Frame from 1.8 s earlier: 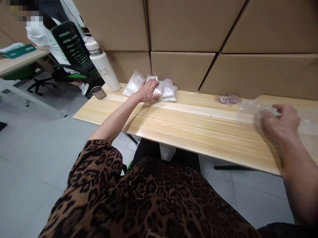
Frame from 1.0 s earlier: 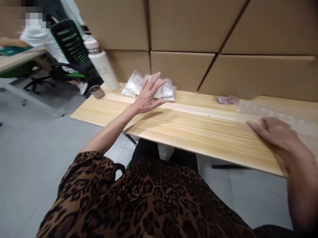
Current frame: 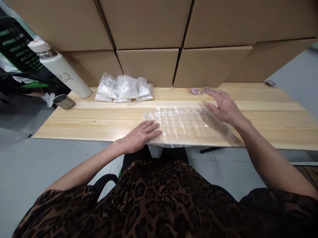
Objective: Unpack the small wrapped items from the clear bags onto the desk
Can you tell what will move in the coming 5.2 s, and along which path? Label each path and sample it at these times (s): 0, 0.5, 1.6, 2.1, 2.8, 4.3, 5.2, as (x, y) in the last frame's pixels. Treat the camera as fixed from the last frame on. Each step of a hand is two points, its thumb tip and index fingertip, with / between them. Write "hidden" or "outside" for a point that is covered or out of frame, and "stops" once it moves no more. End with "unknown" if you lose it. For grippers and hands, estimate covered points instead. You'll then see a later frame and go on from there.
clear plastic air-column wrap: (186, 126) (164, 125) stops
small pink packet: (206, 91) hidden (190, 87) (177, 123) (160, 128) (218, 113) (154, 121)
small pink packet: (195, 92) (195, 92) (187, 87) (155, 126) (164, 130) (221, 115) (161, 122)
left hand: (146, 138)/(161, 132) (131, 151)/(135, 126) (145, 141)/(139, 120) (155, 121)/(155, 120) (162, 130)/(165, 123) (156, 137)/(158, 123) (139, 128)/(139, 120)
right hand: (204, 103)/(203, 95) (207, 94)/(206, 94) (183, 94)/(185, 90) (174, 125)/(174, 121) (166, 130)/(171, 134) (211, 117)/(216, 115) (155, 118)/(162, 120)

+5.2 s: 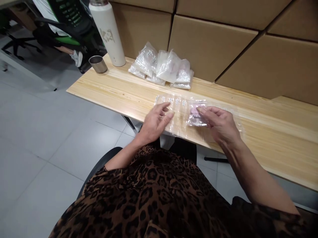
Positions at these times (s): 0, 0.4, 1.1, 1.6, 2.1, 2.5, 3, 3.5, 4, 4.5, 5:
clear plastic air-column wrap: (196, 119) (188, 117) (192, 117) (194, 118) (195, 118) (199, 118) (201, 116) (203, 116) (199, 103) (200, 96) (215, 112)
small pink packet: (197, 112) (182, 104) hidden hidden hidden hidden hidden hidden hidden hidden hidden
small pink packet: (196, 116) (181, 106) hidden hidden hidden hidden hidden hidden hidden hidden hidden
left hand: (174, 114)/(172, 106) (157, 108)/(152, 108) (190, 106)/(191, 106) (185, 112)/(187, 109) (189, 100)/(191, 91) (203, 99)/(197, 93) (213, 98)/(209, 96) (213, 99)/(201, 95) (202, 93)/(202, 92) (195, 79)/(200, 73) (217, 103)/(213, 104)
right hand: (195, 110)/(199, 115) (179, 99)/(189, 103) (183, 102)/(190, 106) (190, 105)/(186, 101) (190, 98)/(192, 102) (203, 110)/(206, 100) (219, 104)/(229, 95) (218, 117)/(215, 109) (201, 119)/(196, 106) (218, 126)/(200, 128) (218, 108)/(208, 106)

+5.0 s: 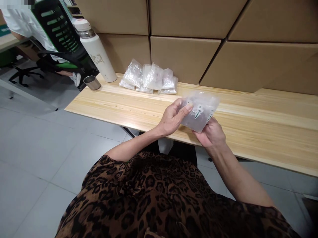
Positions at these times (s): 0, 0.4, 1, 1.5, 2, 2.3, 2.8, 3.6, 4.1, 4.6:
clear plastic air-column wrap: (200, 111) (195, 106) (186, 83) (184, 87) (183, 89) (181, 89) (180, 89) (178, 88) (181, 87) (177, 88)
left hand: (193, 104)/(194, 105) (193, 97)/(189, 101) (180, 93)/(187, 85) (179, 92)/(187, 87) (180, 93)/(180, 85) (178, 84)/(176, 73) (165, 84)/(162, 78) (162, 81)/(158, 75) (173, 81)/(171, 70) (169, 76)/(164, 64)
right hand: (198, 107)/(192, 107) (193, 106)/(192, 103) (185, 83)/(189, 84) (184, 88)/(178, 84) (184, 90)/(177, 84) (184, 89)/(179, 81) (185, 89)/(180, 84) (181, 90)/(178, 86) (182, 87)/(180, 79) (179, 90)/(176, 86)

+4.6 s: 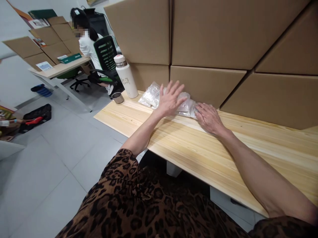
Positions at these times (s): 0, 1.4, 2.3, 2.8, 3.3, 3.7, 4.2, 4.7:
clear plastic air-column wrap: (194, 110) (199, 111) (203, 111) stops
left hand: (185, 99)/(183, 87) (164, 93)/(158, 85) (155, 105)/(156, 102) (165, 108)/(161, 101) (164, 106)/(160, 100) (160, 111)/(157, 105) (195, 214)/(198, 212) (193, 220)/(196, 217)
right hand: (196, 113)/(194, 107) (202, 111)/(200, 102) (212, 110)/(207, 105) (211, 110)/(207, 109) (218, 110)/(212, 106) (224, 119)/(215, 110) (264, 196)/(246, 173) (256, 189)/(239, 170)

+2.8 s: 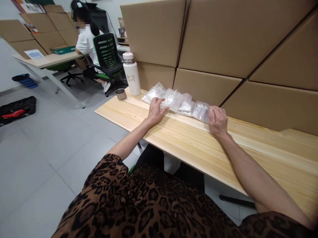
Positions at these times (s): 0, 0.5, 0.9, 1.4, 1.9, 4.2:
left hand: (168, 107)/(165, 99) (168, 105)/(163, 98) (166, 107)/(163, 102) (196, 204)/(198, 203) (194, 210)/(196, 207) (120, 149)/(122, 147)
right hand: (210, 110)/(206, 109) (217, 110)/(211, 107) (225, 116)/(216, 109) (259, 178)/(243, 161) (252, 174)/(235, 161) (186, 138)/(188, 141)

